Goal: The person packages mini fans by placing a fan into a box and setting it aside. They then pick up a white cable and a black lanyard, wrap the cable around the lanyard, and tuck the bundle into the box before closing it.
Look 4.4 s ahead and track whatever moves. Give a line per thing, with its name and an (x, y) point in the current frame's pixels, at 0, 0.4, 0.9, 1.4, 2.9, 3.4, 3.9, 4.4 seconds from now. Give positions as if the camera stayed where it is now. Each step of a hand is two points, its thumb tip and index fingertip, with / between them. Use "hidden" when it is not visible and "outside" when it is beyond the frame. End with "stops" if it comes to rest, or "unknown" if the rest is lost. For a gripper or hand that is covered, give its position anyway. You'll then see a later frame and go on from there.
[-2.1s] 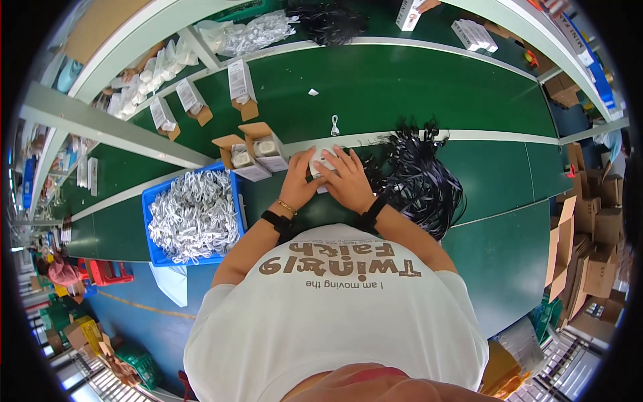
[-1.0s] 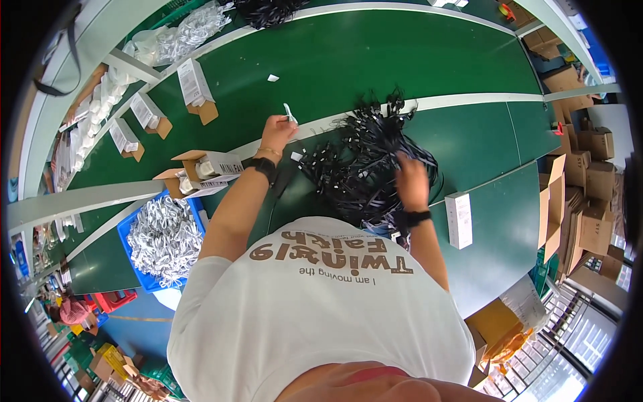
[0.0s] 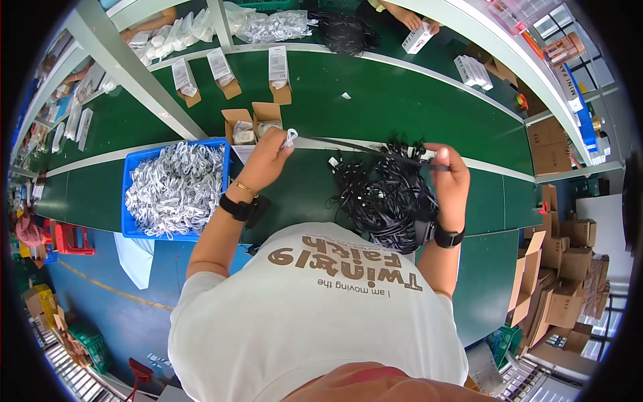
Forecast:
coiled white cable: (289, 139) (366, 186) (322, 193) (366, 225) (310, 165) (315, 167) (292, 185) (311, 170)
black lanyard: (362, 148) (433, 168) (428, 147) (463, 201) (394, 166) (325, 173) (300, 183) (309, 171)
left hand: (294, 148)/(296, 143) (367, 199)/(374, 196) (324, 209)/(325, 207) (359, 240)/(366, 239) (316, 172)/(323, 173) (314, 176)/(317, 168) (289, 182)/(284, 178) (300, 185)/(302, 175)
right hand: (443, 150)/(429, 151) (482, 206)/(426, 157) (485, 179)/(473, 136) (472, 160)/(455, 122) (400, 157)/(386, 159) (329, 171)/(323, 173) (307, 178)/(302, 172) (309, 164)/(304, 155)

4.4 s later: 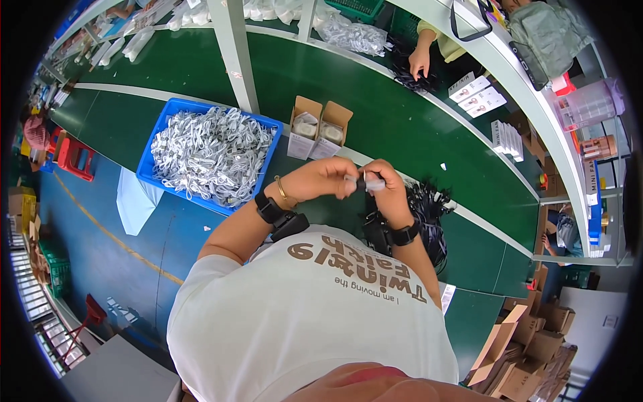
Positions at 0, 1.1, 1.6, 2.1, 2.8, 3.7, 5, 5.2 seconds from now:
white mini fan box: (331, 133) (330, 160) (350, 173) (346, 168) (361, 181) (349, 179) (372, 181) (389, 211)
black lanyard: (362, 184) (347, 177) (349, 173) (353, 180) (358, 192) hidden hidden hidden
left hand: (351, 194)/(355, 185) (341, 179)/(352, 142) (341, 190)/(347, 149) (336, 180)/(339, 144) (344, 193)/(359, 169) (336, 186)/(348, 167) (363, 191)/(366, 157) (364, 203)/(371, 184)
right hand: (362, 177)/(360, 167) (350, 186)/(351, 177) (353, 185)/(352, 180) (354, 190)/(359, 173) (370, 182)/(364, 165) (355, 185)/(357, 162) (353, 199)/(389, 179) (381, 217)/(418, 203)

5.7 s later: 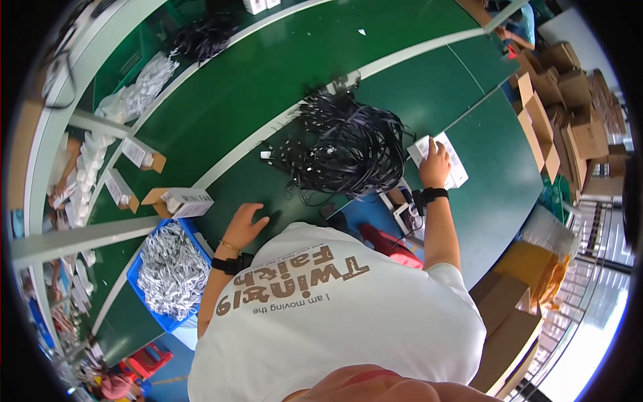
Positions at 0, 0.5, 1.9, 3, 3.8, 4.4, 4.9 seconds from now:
red plastic stool: (390, 247) (394, 257) (357, 271) (341, 220) hidden hidden hidden
left hand: (266, 220)/(262, 204) (321, 225)/(336, 208) (322, 229)/(333, 213) (321, 227)/(330, 214) (255, 250)/(255, 240) (284, 292)/(281, 293) (302, 278)/(299, 278)
right hand: (420, 161)/(429, 140) (385, 274)/(386, 269) (357, 268)/(357, 269) (433, 278)/(428, 281) (414, 193)/(409, 182) (336, 183)/(327, 166) (339, 183)/(330, 165)

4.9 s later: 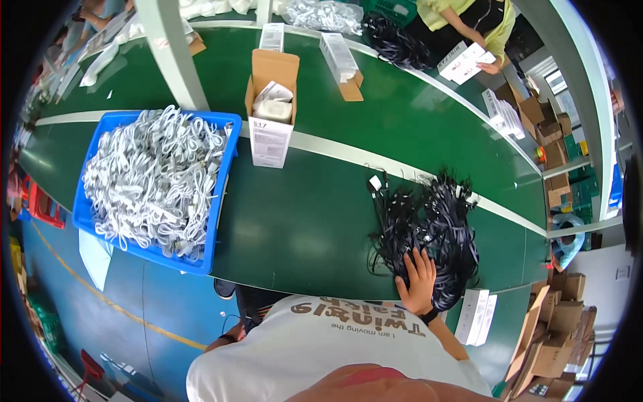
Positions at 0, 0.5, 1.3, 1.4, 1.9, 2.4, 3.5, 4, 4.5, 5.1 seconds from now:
black lanyard: hidden hidden hidden hidden (472, 214) (422, 188) (463, 166) (404, 187) (458, 206) (429, 173)
left hand: (250, 316)/(246, 312) (252, 308)/(248, 304) (349, 301)/(355, 267) (396, 209)/(405, 188) (431, 188)/(437, 171) (405, 172)/(405, 173) (396, 146)/(395, 159) (406, 177)/(404, 166) (306, 181)/(310, 174) (151, 160)/(149, 150)
right hand: (401, 273)/(409, 250) (399, 273)/(406, 251) (446, 247)/(449, 238) (450, 249)/(453, 242) (476, 217)/(474, 213) (428, 208)/(423, 201) (532, 183)/(529, 179) (400, 200)/(398, 193) (493, 187)/(478, 181) (440, 167)/(432, 146)

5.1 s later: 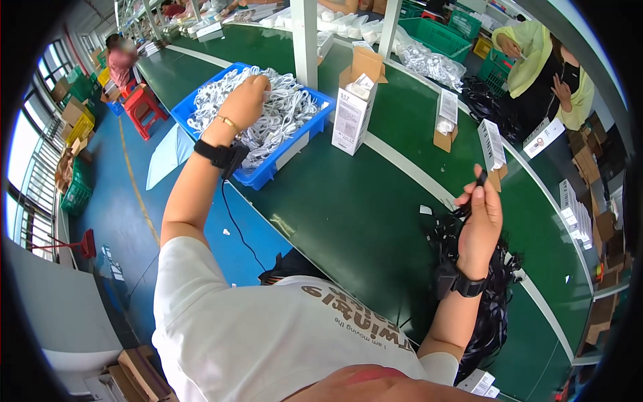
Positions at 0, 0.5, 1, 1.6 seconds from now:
black lanyard: (474, 193) (451, 187) (440, 187) (429, 184)
coiled white cable: hidden (449, 188) (442, 193) (436, 174)
left hand: (267, 94)/(270, 87) (433, 189)/(445, 180) (431, 196)/(439, 183) (430, 189)/(429, 182)
right hand: (484, 186)/(482, 169) (450, 190)/(449, 183) (438, 197)/(434, 189) (421, 213)/(425, 201)

